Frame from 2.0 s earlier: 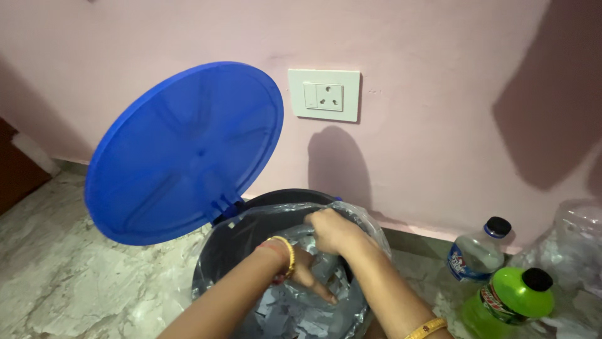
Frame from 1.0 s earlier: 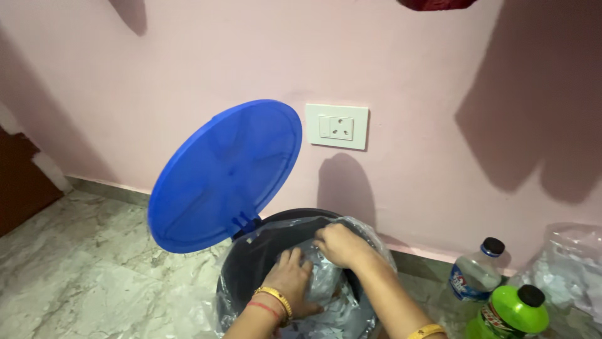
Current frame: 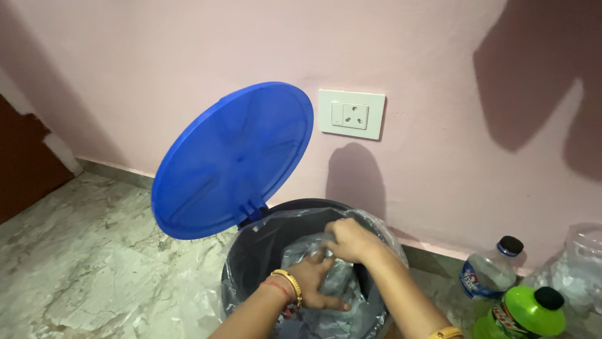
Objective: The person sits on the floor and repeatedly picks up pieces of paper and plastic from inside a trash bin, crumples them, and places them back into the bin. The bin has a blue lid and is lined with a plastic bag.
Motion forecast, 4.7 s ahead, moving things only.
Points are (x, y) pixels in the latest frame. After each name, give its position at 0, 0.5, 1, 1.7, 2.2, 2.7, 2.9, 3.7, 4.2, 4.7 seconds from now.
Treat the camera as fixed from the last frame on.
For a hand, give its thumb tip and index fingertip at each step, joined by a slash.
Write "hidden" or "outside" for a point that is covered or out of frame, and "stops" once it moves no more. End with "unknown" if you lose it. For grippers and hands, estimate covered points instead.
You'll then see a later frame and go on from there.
small clear plastic bag of paper scraps: (325, 271) (328, 277) (327, 268) (325, 264) (314, 265) (325, 281) (330, 272) (330, 278) (323, 287) (325, 285)
left hand: (344, 314)/(331, 251) (341, 335)/(327, 269) (336, 329)/(325, 290) (316, 284)/(305, 258) (278, 254)/(287, 232) (303, 243)/(297, 228) (321, 271)/(314, 239) (326, 269)/(309, 251) (323, 308)/(322, 286) (320, 294)/(311, 296)
right hand: (327, 245)/(328, 236) (331, 254)/(324, 246) (333, 254)/(325, 235) (331, 257)/(328, 232) (323, 248)/(336, 238) (316, 246)/(318, 243) (322, 235)/(322, 235) (338, 254)/(326, 243) (337, 275)/(330, 265) (345, 266)/(325, 260)

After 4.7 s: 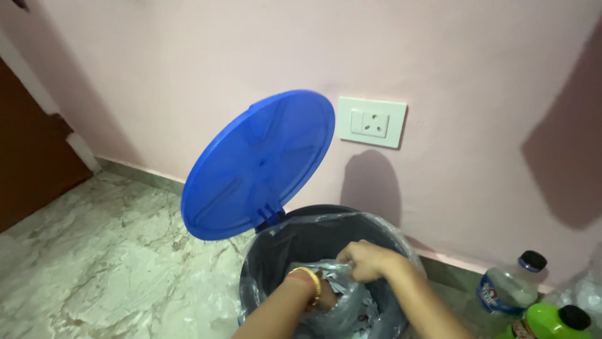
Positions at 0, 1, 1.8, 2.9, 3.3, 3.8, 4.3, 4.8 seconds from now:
small clear plastic bag of paper scraps: (339, 294) (339, 293) (331, 287) (339, 282) (345, 277) (341, 284) (336, 282) (331, 277)
left hand: (333, 303)/(324, 304) (340, 312)/(332, 314) (302, 267)/(301, 257) (343, 307)/(338, 277) (348, 326)/(343, 271) (319, 286)/(303, 259) (299, 261)/(302, 235) (349, 304)/(323, 306)
right hand: (359, 274)/(338, 268) (360, 277)/(355, 277) (345, 269)/(350, 263) (349, 255)/(349, 256) (347, 246)/(346, 245) (345, 248)/(345, 245) (352, 273)/(345, 247) (345, 269)/(343, 251)

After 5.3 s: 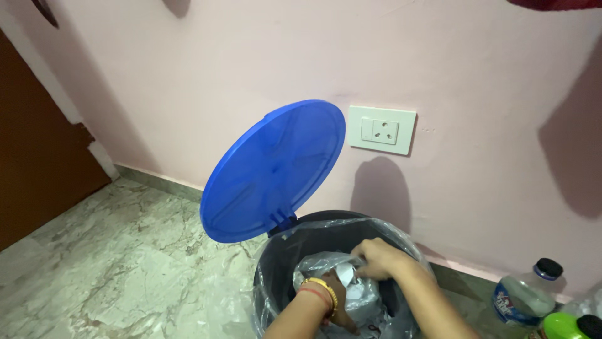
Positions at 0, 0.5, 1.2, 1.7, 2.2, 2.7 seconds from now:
left hand: (356, 336)/(324, 309) (358, 311)/(345, 260) (368, 329)/(342, 288) (337, 281)/(341, 278) (340, 285)/(344, 276) (347, 284)/(339, 274)
right hand: (358, 278)/(352, 263) (351, 258)/(357, 255) stops

